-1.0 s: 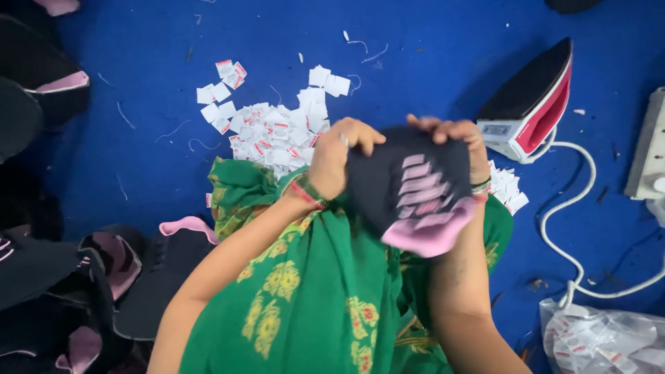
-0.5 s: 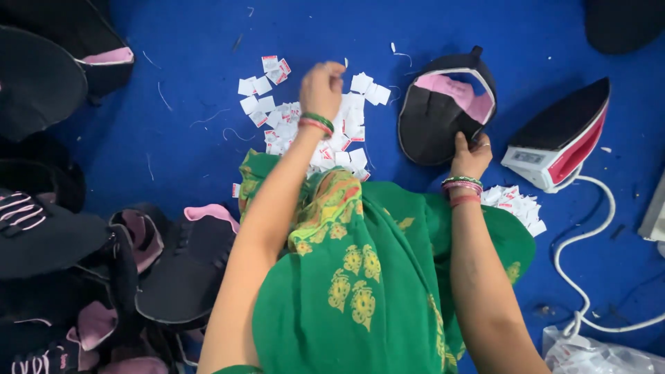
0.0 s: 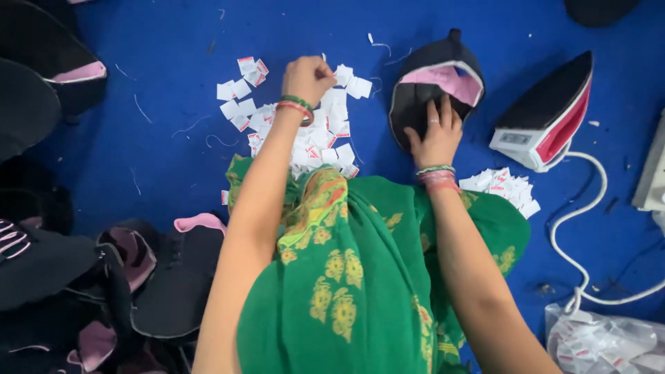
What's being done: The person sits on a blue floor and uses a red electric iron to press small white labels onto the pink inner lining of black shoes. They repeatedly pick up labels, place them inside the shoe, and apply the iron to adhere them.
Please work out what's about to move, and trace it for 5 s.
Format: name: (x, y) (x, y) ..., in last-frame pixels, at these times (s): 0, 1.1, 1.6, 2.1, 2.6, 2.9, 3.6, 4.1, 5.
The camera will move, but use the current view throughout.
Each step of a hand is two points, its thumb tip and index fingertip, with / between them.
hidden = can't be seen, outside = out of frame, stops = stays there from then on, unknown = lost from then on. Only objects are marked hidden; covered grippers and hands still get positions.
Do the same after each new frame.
black shoe upper with pink lining: (436, 96) (418, 99) (413, 102) (414, 99) (417, 96) (421, 101) (414, 97) (417, 88) (414, 85)
red and white electric iron: (547, 114) (547, 114) (547, 114) (547, 114) (547, 114) (547, 114) (534, 131) (466, 101) (448, 111)
left hand: (333, 80)/(329, 75) (412, 90)/(411, 88) (405, 95)/(409, 90) (395, 106)/(411, 81) (399, 114)/(414, 82) (397, 112)/(417, 84) (396, 106)/(412, 81) (398, 101)/(411, 74) (388, 111)/(401, 82)
right hand: (412, 129)/(433, 100) (403, 139)/(421, 110) (401, 142)/(434, 89) (402, 139)/(421, 87) (407, 136)/(423, 88) (586, 120)/(595, 117) (543, 109)/(547, 69) (430, 103)/(448, 70) (427, 95)/(446, 61)

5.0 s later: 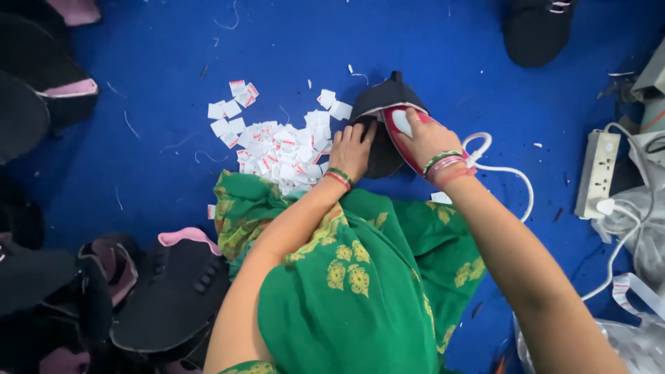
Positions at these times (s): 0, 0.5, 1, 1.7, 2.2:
red and white electric iron: (420, 141) (408, 137) (408, 130) (405, 133) (403, 134)
left hand: (363, 149)/(373, 124) (363, 165)/(370, 141) (359, 142)/(365, 118) (356, 144)/(366, 127) (352, 147)/(358, 137)
right hand: (397, 133)/(410, 107) (386, 125)/(398, 101) (384, 118)/(397, 94) stops

